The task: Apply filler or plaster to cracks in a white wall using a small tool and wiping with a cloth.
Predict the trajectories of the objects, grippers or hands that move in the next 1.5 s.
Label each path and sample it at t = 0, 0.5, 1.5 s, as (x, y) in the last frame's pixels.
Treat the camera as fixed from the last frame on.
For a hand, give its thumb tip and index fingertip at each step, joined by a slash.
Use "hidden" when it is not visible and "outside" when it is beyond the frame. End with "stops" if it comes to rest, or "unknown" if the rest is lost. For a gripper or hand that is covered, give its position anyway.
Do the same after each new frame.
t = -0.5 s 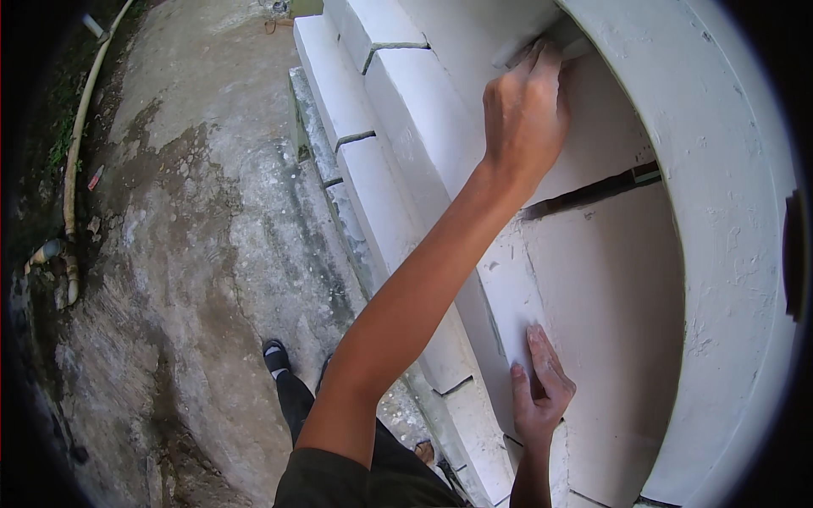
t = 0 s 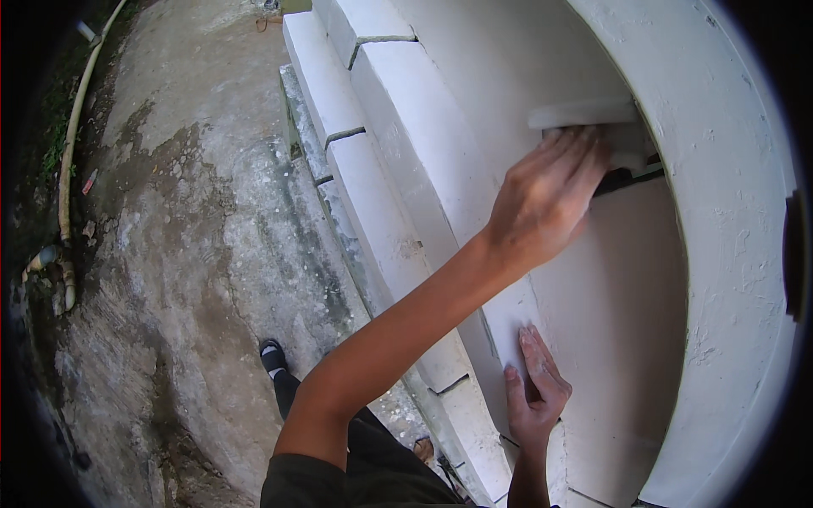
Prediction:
small gray plastering tool: (592, 130) (573, 131) (464, 70)
left hand: (575, 160)/(594, 137) (560, 157)/(569, 144) (478, 83)/(475, 101)

